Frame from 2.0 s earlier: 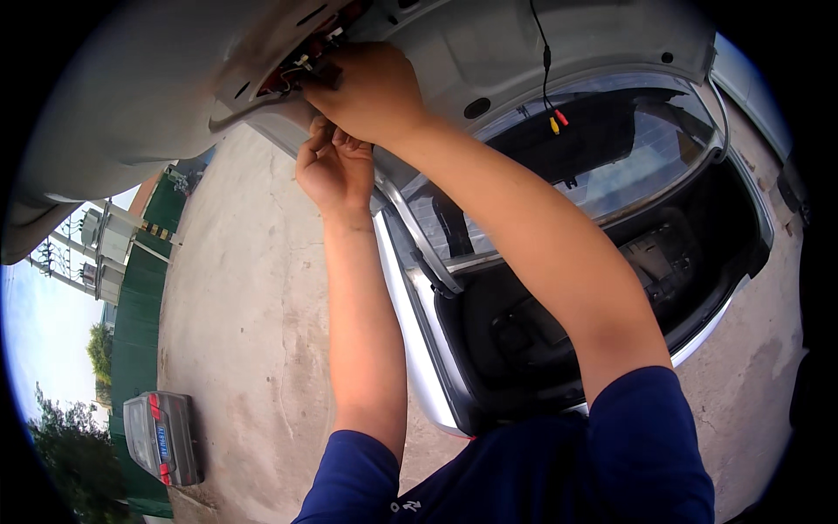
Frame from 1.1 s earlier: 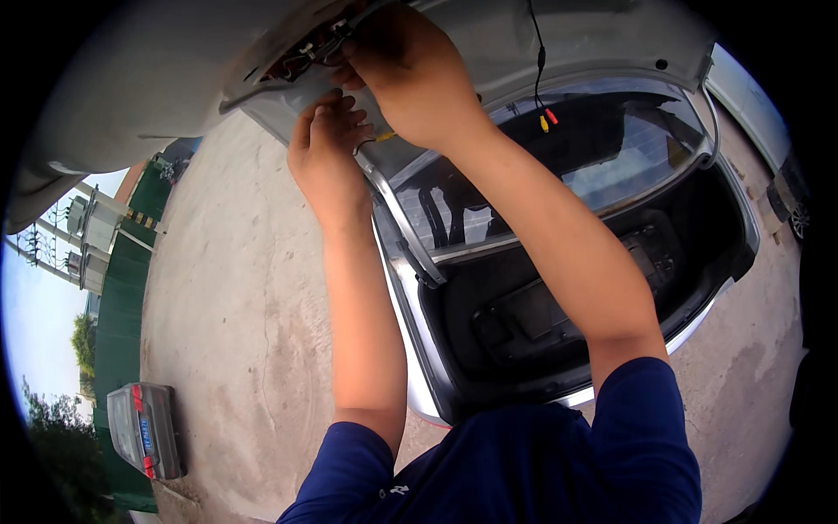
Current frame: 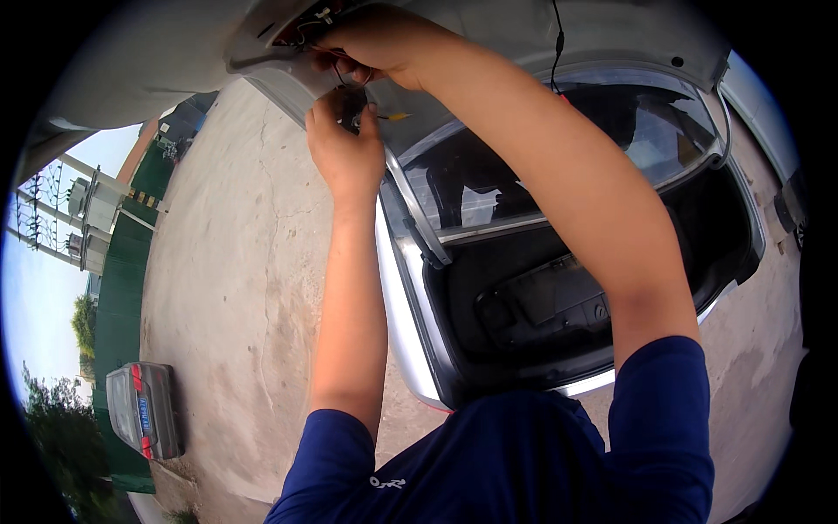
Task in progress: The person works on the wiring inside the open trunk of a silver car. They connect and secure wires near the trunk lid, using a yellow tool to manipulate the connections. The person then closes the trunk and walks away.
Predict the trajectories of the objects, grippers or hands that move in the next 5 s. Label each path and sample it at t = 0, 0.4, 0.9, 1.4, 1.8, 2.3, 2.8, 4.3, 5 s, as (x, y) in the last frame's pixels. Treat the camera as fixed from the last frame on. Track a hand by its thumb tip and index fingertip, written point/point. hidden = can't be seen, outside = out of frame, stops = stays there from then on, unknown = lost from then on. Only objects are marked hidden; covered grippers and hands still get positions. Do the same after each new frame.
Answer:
thin red and black wire: (338, 71) (346, 64) (351, 47) (350, 56) (421, 65) (346, 136) (342, 163) (380, 142) (389, 124)
left hand: (363, 107)/(341, 96) (371, 101)/(342, 99) (362, 99)/(352, 109) (364, 103)/(351, 91) (352, 99)/(344, 94) (298, 62)/(326, 46) (309, 72)/(328, 69) (350, 60)/(297, 57) (334, 55)/(339, 41)
right hand: (312, 44)/(316, 56) (324, 34)/(323, 48) (346, 29)/(341, 40) (405, 55)/(392, 76) (497, 55)/(496, 96) (402, 210)/(414, 206) (320, 46)/(315, 63) (354, 43)/(339, 51) (373, 45)/(360, 47)

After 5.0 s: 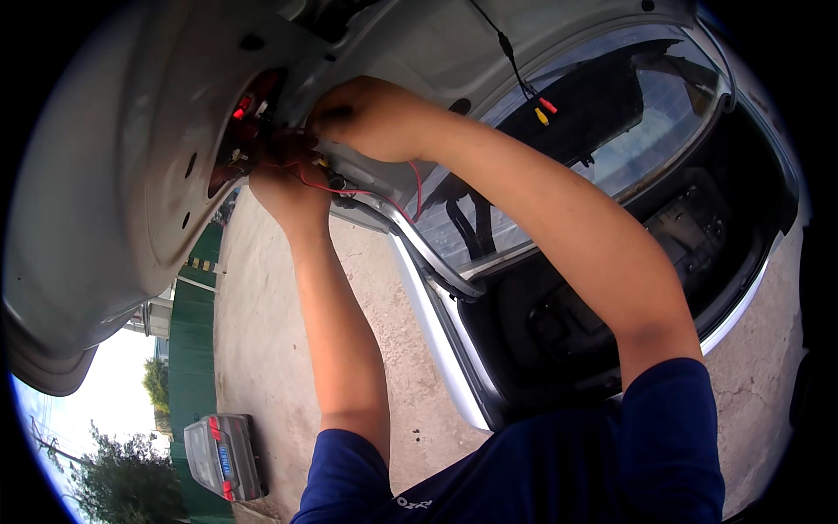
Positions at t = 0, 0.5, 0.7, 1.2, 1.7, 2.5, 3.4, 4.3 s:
thin red and black wire: (367, 194) (361, 192) (362, 193) (357, 191) (363, 191) (357, 167) (367, 148) (367, 142)
left hand: (296, 144)/(297, 129) (284, 147)/(271, 136) (290, 142)/(287, 127) (300, 134)/(275, 116) (291, 136)/(304, 123) (271, 123)/(287, 120) (283, 123)/(299, 117) (310, 128)/(310, 111)
right hand: (319, 130)/(313, 131) (304, 122)/(295, 127) (311, 127)/(304, 132) (306, 136)/(301, 133) (327, 133)/(323, 130) (341, 151)/(332, 147) (339, 73)/(334, 68) (326, 84)/(335, 94)

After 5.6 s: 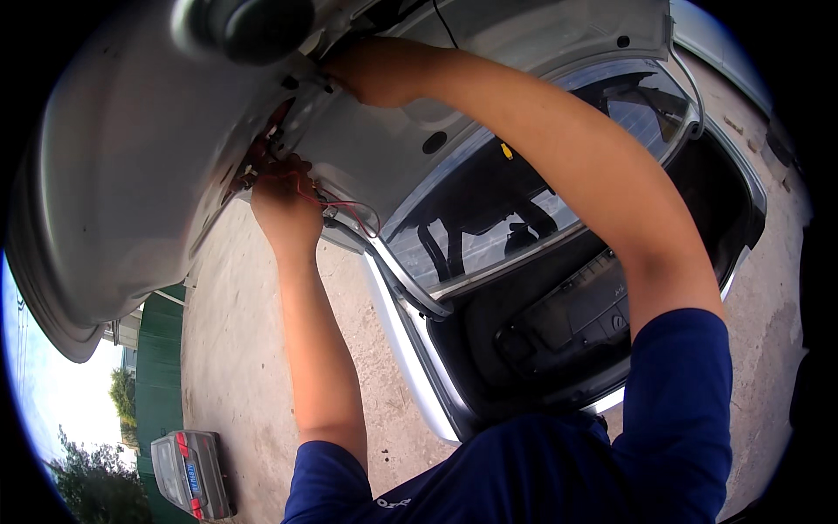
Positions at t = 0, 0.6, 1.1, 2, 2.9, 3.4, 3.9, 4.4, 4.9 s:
thin red and black wire: (343, 203) (338, 198) (341, 189) (323, 192) (302, 182) (291, 195) stops
left hand: (296, 161)/(297, 162) (292, 156)/(310, 158) (298, 152)/(312, 142) (289, 161)/(297, 166) (293, 182)/(274, 162) (369, 245)/(377, 239) (347, 164)/(324, 159) (320, 204)/(294, 201) (329, 193)/(306, 197)
right hand: (343, 82)/(332, 78) (328, 73)/(341, 92) (356, 76)/(345, 64) (348, 69)/(348, 75) (346, 76)/(352, 63) (356, 77)/(373, 77) (374, 70)/(375, 63) (342, 78)/(359, 57) (357, 77)/(356, 59)

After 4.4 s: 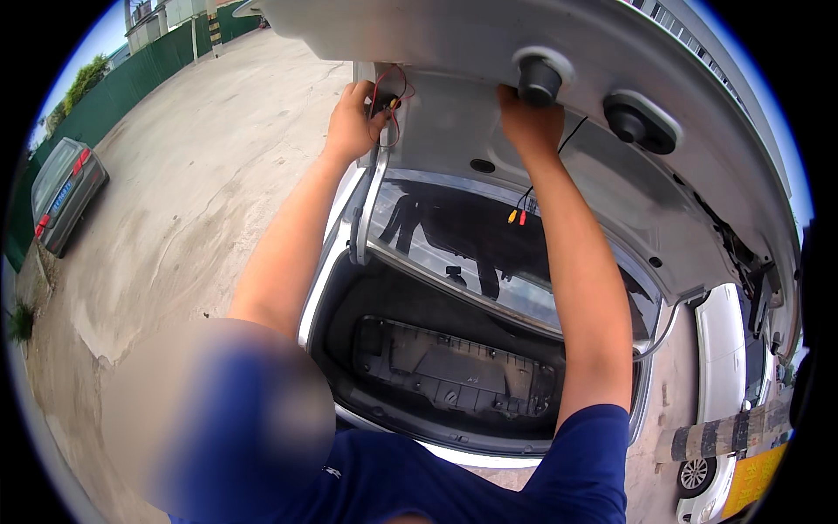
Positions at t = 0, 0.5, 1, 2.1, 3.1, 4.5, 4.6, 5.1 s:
thin red and black wire: (399, 94) (399, 94) (399, 94) (447, 108) (405, 95) stops
black taped cable bundle: hidden hidden hidden (506, 98) (488, 86) (488, 87) (487, 86) (487, 98)
left hand: (386, 113)/(377, 92) (399, 114)/(384, 100) (401, 108)/(384, 96) (497, 82)/(510, 93) (481, 100)/(487, 89) (473, 85)/(487, 102) (471, 85)/(489, 102) (494, 115)/(491, 110)
right hand: (499, 80)/(520, 82) (504, 89)/(517, 80) (524, 94)/(520, 95) (508, 107)/(512, 108) (502, 76)/(496, 80) (511, 109)/(502, 100) (506, 110)/(499, 100) (494, 86)/(489, 88)

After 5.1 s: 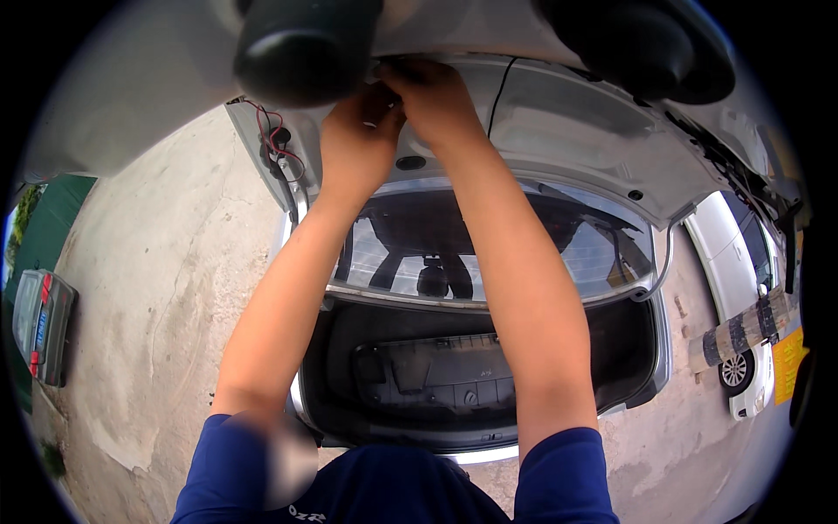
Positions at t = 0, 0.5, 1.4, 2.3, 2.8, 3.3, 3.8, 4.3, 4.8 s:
black taped cable bundle: (380, 86) (384, 78) (364, 69) (348, 67) (339, 64) (348, 72) (346, 66) (361, 94) (385, 77)
left hand: (395, 103)/(389, 99) (370, 72)/(382, 75) (374, 79)/(369, 68) (353, 95)/(362, 67) (344, 66)/(357, 80) (350, 63)/(382, 81) (367, 83)/(357, 81) (381, 93)/(373, 85) (397, 93)/(391, 79)
right hand: (382, 68)/(379, 74) (401, 67)/(386, 95) (430, 390)/(428, 390) (459, 447)/(458, 445) (461, 440)/(463, 442) (463, 439)/(469, 441) (474, 314)/(475, 302) (384, 72)/(379, 59) (390, 48)/(403, 70)

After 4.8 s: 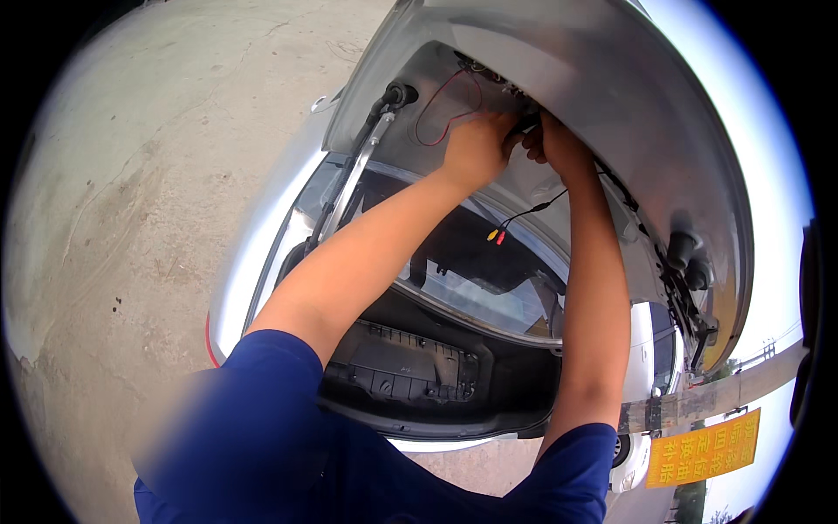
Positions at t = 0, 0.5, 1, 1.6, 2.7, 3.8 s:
thin red and black wire: (443, 111) (443, 111) (443, 111) (443, 111) (456, 135) (469, 129)
black taped cable bundle: (524, 124) (531, 127) (530, 114) (529, 117) (497, 113) (520, 123)
left hand: (519, 137)/(520, 125) (442, 134)/(446, 117) (413, 103)/(415, 88) (494, 153)/(494, 137) (499, 115)/(506, 116) (516, 111)/(517, 114)
right hand: (537, 105)/(527, 122) (556, 125)/(556, 131) (558, 122)/(554, 127) (526, 184)/(531, 164) (559, 128)/(547, 119) (532, 135)/(530, 132)

